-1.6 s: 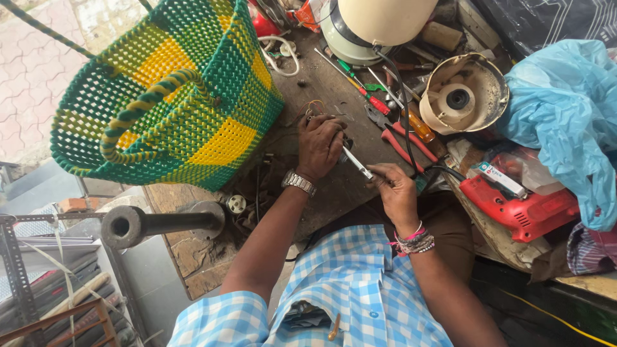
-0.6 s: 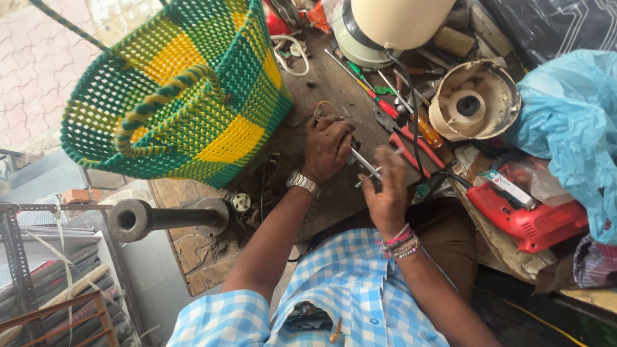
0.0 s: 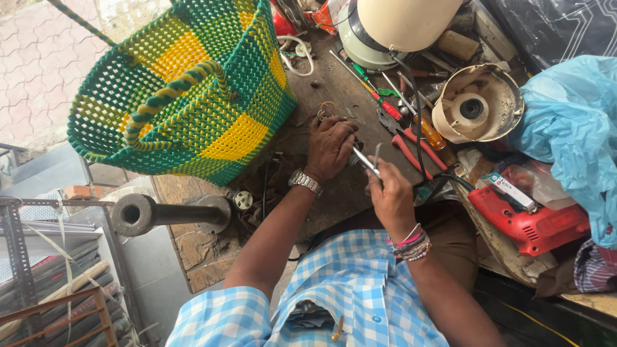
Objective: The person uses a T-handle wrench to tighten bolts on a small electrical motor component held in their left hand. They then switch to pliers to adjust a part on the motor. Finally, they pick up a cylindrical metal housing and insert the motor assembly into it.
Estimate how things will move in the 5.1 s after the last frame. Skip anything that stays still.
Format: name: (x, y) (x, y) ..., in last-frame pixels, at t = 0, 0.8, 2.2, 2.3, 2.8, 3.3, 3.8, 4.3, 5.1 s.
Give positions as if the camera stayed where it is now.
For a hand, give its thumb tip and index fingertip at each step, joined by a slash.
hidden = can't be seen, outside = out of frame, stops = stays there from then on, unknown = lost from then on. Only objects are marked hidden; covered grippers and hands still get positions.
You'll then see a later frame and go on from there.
right hand: (369, 171)/(371, 156) (402, 163)/(371, 173) (385, 180)/(408, 158) (405, 171)/(391, 170) (386, 168)/(376, 173) (368, 175)/(377, 156) (371, 172)/(372, 162) (378, 183)/(377, 173) (374, 185)/(369, 173)

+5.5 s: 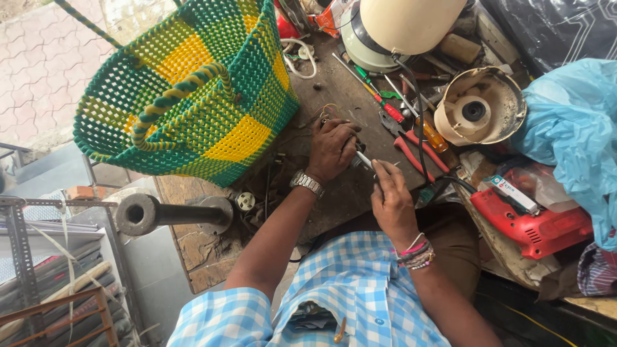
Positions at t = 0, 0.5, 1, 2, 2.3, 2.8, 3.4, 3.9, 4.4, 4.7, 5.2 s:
right hand: (376, 185)/(374, 160) (387, 171)/(382, 163) (382, 184)/(373, 182) (380, 175)/(376, 166) (379, 180)/(367, 167) (385, 184)/(380, 164) (385, 174)/(379, 175) (369, 196)/(374, 170) (369, 192)/(382, 159) (399, 168)/(401, 155) (405, 162)/(404, 158)

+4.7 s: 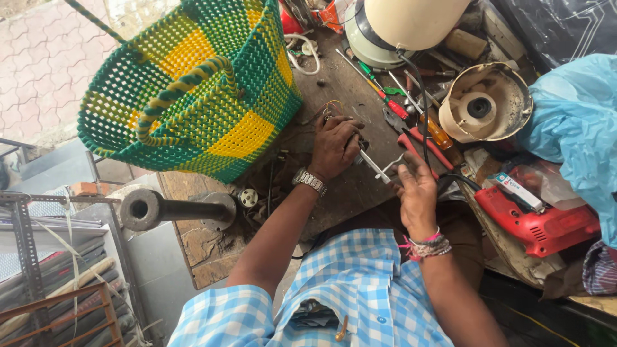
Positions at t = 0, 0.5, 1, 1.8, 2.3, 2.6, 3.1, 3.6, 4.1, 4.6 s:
left hand: (357, 138)/(359, 132) (357, 139)/(359, 135) (357, 139)/(359, 135) (356, 141)/(359, 135) (357, 141)/(359, 137) (357, 140)/(359, 136) (359, 139)/(339, 107) (360, 163)/(342, 112) stops
right hand: (402, 168)/(404, 154) (408, 161)/(407, 157) (395, 170)/(391, 171) (384, 182)/(389, 168) (375, 184)/(383, 159) (398, 178)/(389, 175) (379, 174)/(378, 159) (386, 174)/(413, 143) (382, 175)/(386, 168) (389, 174)/(394, 172)

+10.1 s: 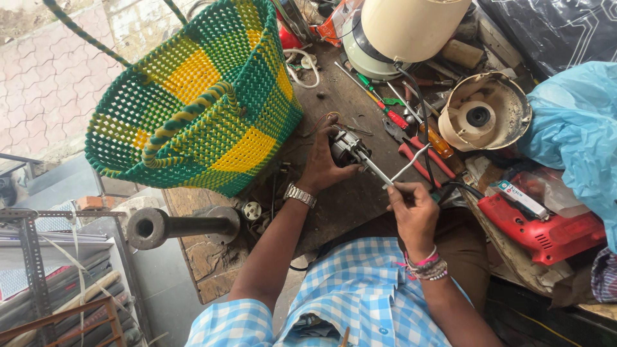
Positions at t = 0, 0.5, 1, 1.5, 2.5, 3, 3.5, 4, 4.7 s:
silver T-handle socket wrench: (381, 173) (361, 214) (337, 215) stops
small electric motor with wires: (346, 147) (348, 147) (348, 148) (349, 146) (347, 149) (330, 170) (316, 175) (311, 166) (318, 173)
left hand: (360, 170)/(337, 128) (359, 167)/(337, 128) (358, 166)/(338, 128) (361, 167)/(340, 127) (358, 167)/(337, 130) (339, 193)/(314, 157) (334, 193)/(303, 149) (340, 190)/(355, 155) (338, 195)/(337, 141)
right hand: (391, 188)/(394, 187) (373, 224)/(377, 219) (365, 192)/(368, 187) (373, 154)/(366, 149) (386, 195)/(385, 189) (446, 176)/(518, 179) (368, 190)/(370, 177) (365, 199)/(363, 194) (367, 203)/(363, 195)

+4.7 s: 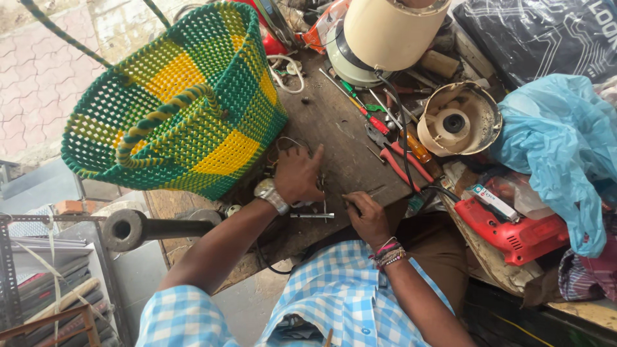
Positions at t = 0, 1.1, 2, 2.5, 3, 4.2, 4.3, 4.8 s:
silver T-handle socket wrench: (315, 215) (321, 215) (378, 198) (383, 171) (376, 170) (358, 165) stops
small electric motor with wires: (301, 175) (305, 146) (337, 144) stops
left hand: (320, 197)/(320, 144) (316, 128)/(273, 100) (353, 163)/(333, 125) (353, 166)/(332, 124) (353, 164)/(331, 123) (353, 165)/(329, 116) (352, 166)/(331, 117) (352, 164)/(335, 120)
right hand: (349, 205)/(345, 196) (324, 232)/(325, 203) (385, 210)/(392, 200) (388, 184)/(394, 178) (387, 183)/(387, 181) (363, 175)/(364, 170) (364, 171)/(360, 169) (368, 179)/(365, 156)

